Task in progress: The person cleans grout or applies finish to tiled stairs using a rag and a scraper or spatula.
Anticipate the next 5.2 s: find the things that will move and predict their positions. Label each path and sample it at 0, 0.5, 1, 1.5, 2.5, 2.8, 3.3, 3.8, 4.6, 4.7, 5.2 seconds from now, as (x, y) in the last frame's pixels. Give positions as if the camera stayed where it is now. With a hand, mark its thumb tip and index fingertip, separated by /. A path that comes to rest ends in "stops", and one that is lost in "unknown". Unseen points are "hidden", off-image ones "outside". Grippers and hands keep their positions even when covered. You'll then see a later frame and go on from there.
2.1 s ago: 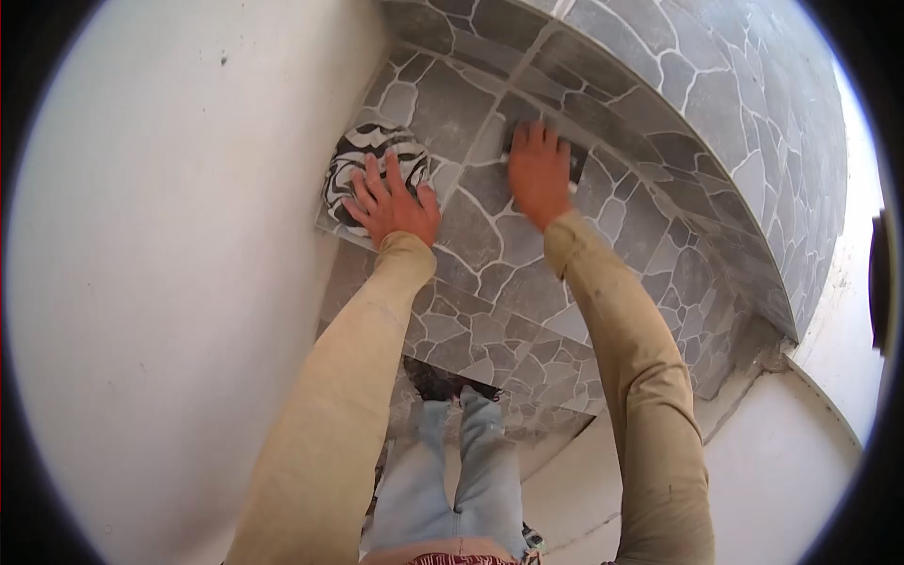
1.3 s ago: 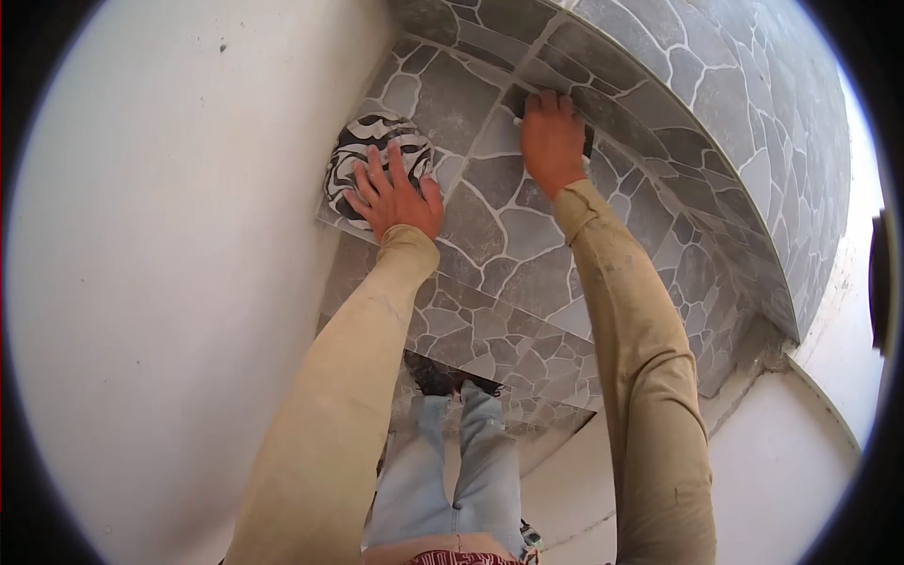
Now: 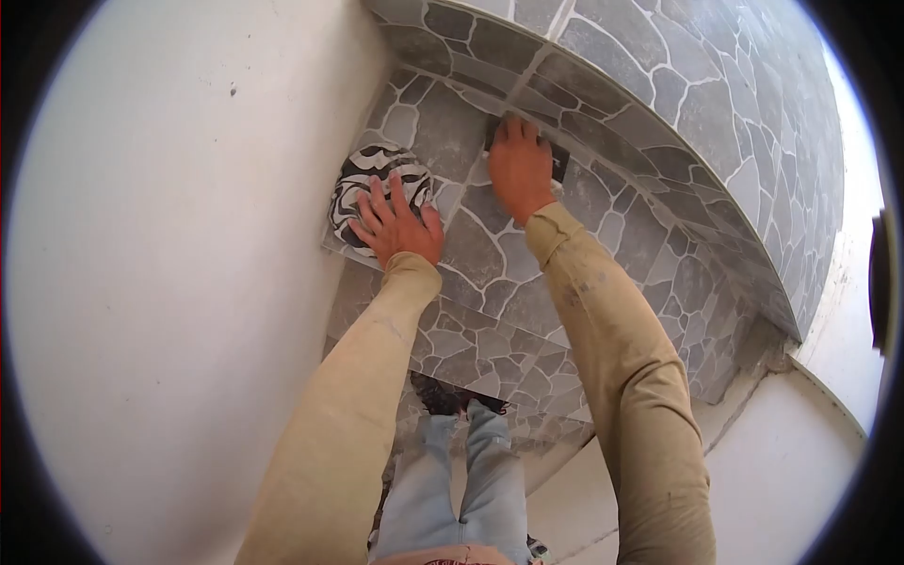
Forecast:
flat black scraper: (527, 150) (532, 166) (534, 143) (578, 175) (571, 165) (563, 160) (558, 162) (570, 167) (621, 208) (621, 202) (617, 195)
right hand: (502, 141)/(507, 126) (506, 166)/(512, 145) (504, 151)/(509, 135) (556, 175)/(561, 161) (548, 162)/(550, 142) (541, 154)/(543, 133) (536, 156)/(542, 138) (552, 169)/(559, 152) (609, 201)/(612, 185) (605, 196)/(610, 180) (599, 194)/(602, 179)

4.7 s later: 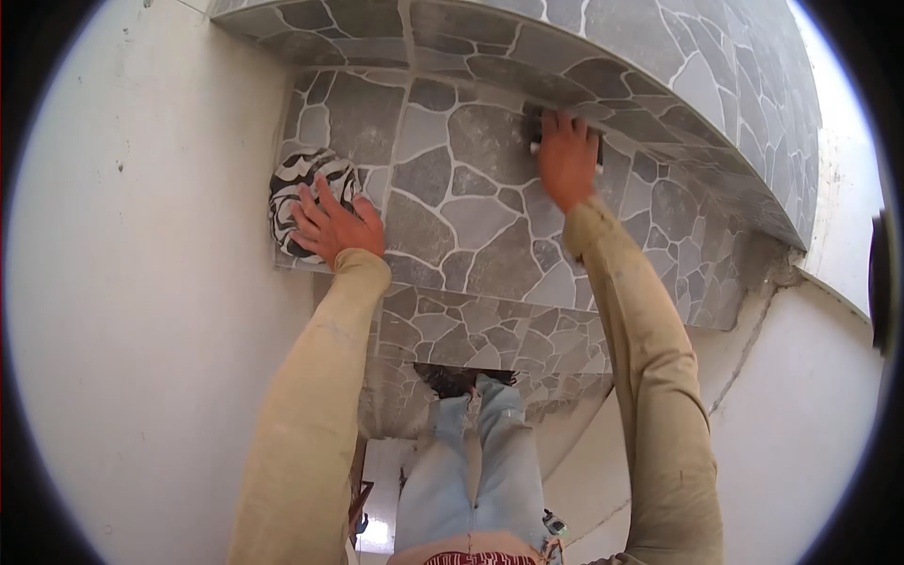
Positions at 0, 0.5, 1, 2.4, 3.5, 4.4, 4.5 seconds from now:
flat black scraper: (565, 141) (558, 135) (550, 134) (614, 166) (631, 176) (503, 141) (422, 121)
right hand: (545, 139)/(546, 121) (537, 139)/(537, 122) (530, 133)/(530, 116) (601, 170)/(605, 160) (624, 182)/(626, 173) (484, 148)/(488, 132) (386, 120)/(392, 109)

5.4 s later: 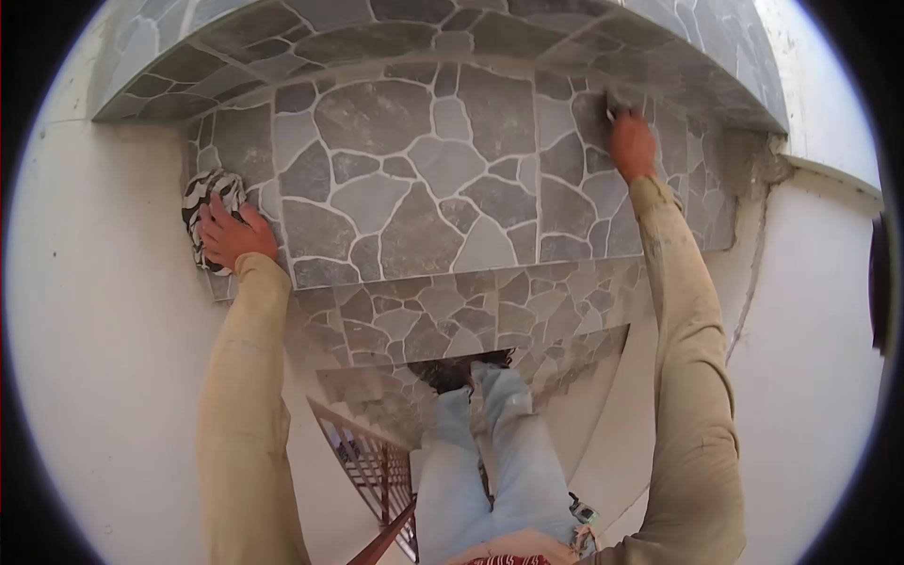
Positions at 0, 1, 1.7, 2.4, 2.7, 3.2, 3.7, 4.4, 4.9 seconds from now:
black-and-white patterned rag: (215, 216) (396, 194) (398, 191) (399, 191) (400, 191) (400, 191) (399, 190) (396, 182) (360, 104)
flat black scraper: (619, 110) (613, 113) (535, 109) (518, 104) (671, 126) (554, 108) (525, 117) (655, 164) (659, 163)
left hand: (242, 206)/(213, 195) (438, 196)/(406, 171) (437, 196)/(406, 170) (434, 193)/(407, 168) (437, 193)/(408, 167) (435, 195)/(408, 167) (434, 193)/(406, 167) (428, 209)/(405, 169) (384, 104)/(374, 105)
right hand: (610, 121)/(612, 115) (611, 122)/(609, 106) (523, 120)/(520, 102) (497, 112)/(496, 99) (672, 132)/(670, 118) (540, 116)/(538, 103) (520, 131)/(514, 114) (659, 189)/(667, 161) (658, 188)/(673, 161)

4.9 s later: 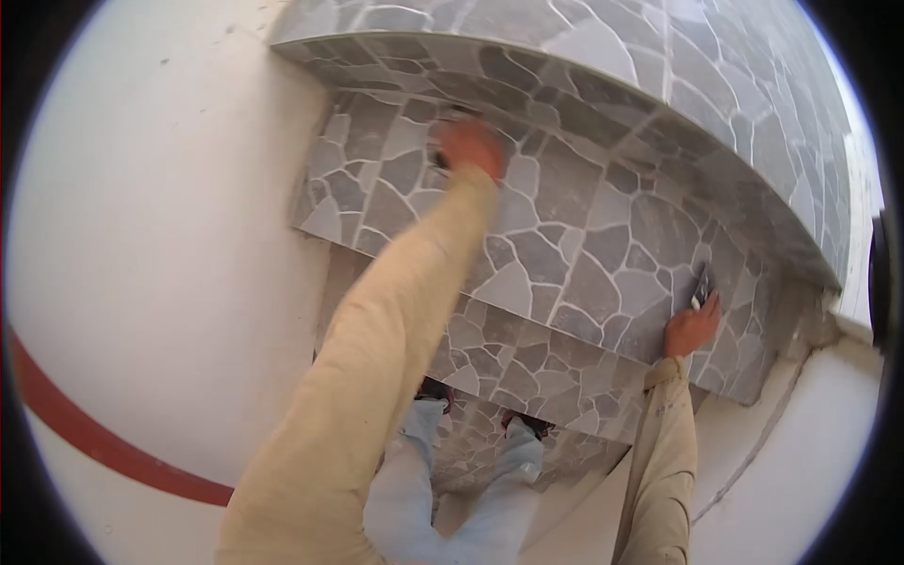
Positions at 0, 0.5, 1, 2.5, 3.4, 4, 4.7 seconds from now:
black-and-white patterned rag: (466, 138) (350, 124) (581, 172) (341, 144) (729, 279) (630, 174) (421, 143)
left hand: (484, 147)/(477, 145) (378, 123)/(361, 115) (554, 180)/(577, 167) (366, 153)/(343, 139) (696, 262)/(708, 257) (601, 197)/(624, 190) (451, 139)/(444, 123)

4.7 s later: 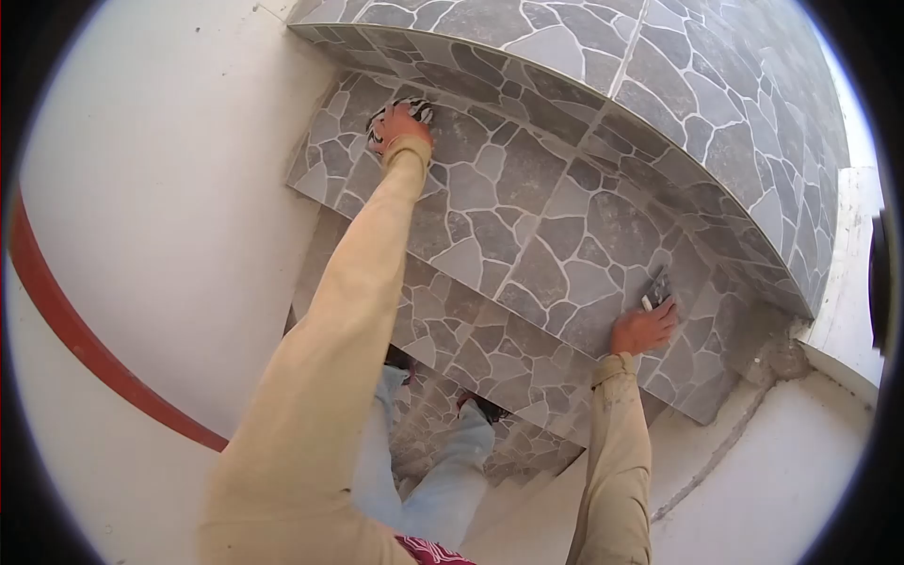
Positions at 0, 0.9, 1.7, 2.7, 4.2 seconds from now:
black-and-white patterned rag: (400, 121) (638, 266) (543, 141) (356, 88) (505, 147)
left hand: (426, 121)/(423, 107) (602, 257)/(635, 252) (523, 148)/(544, 147) (372, 94)/(370, 77) (513, 184)/(529, 167)

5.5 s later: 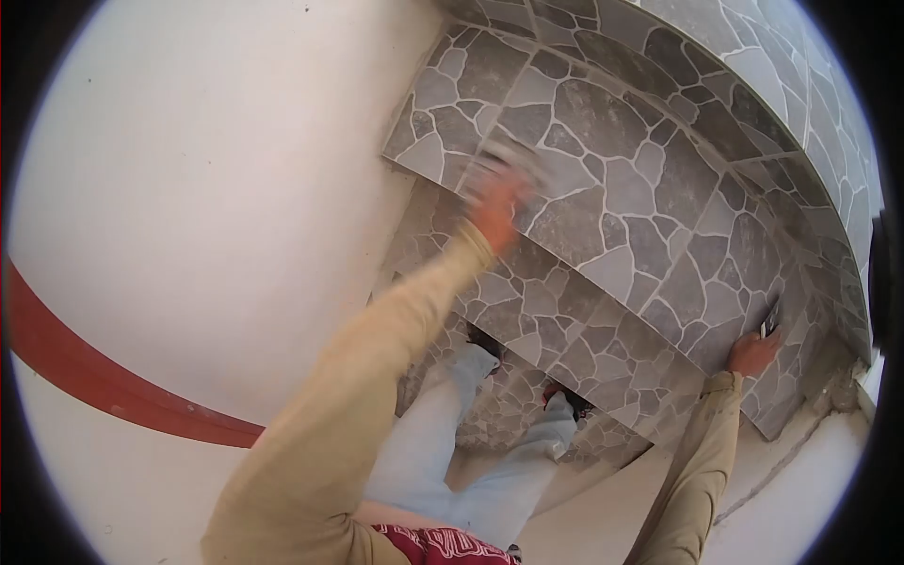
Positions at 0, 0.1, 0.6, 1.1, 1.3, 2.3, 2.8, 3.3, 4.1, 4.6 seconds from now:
black-and-white patterned rag: (508, 169) (597, 330) (448, 48) (355, 230) (423, 135) (632, 396) (663, 291) (441, 92) (773, 368) (720, 490)
flat black scraper: (770, 318) (770, 318) (770, 317) (770, 318) (770, 317) (771, 318) (771, 319) (627, 501) (586, 541) (584, 523)
left hand: (507, 214)/(530, 186) (568, 318)/(602, 320) (460, 58)/(465, 30) (337, 240)/(352, 219) (405, 153)/(416, 125) (621, 366)/(646, 370) (605, 349)/(628, 345) (455, 93)/(451, 84) (750, 373)/(775, 375) (700, 484)/(720, 485)
right hand: (760, 335)/(780, 326) (761, 330)/(781, 321) (762, 332)/(783, 321) (760, 335)/(782, 326) (761, 335)/(783, 325) (759, 335)/(783, 327) (757, 336)/(781, 331) (623, 510)/(622, 508) (586, 544)/(583, 542) (582, 528)/(579, 526)

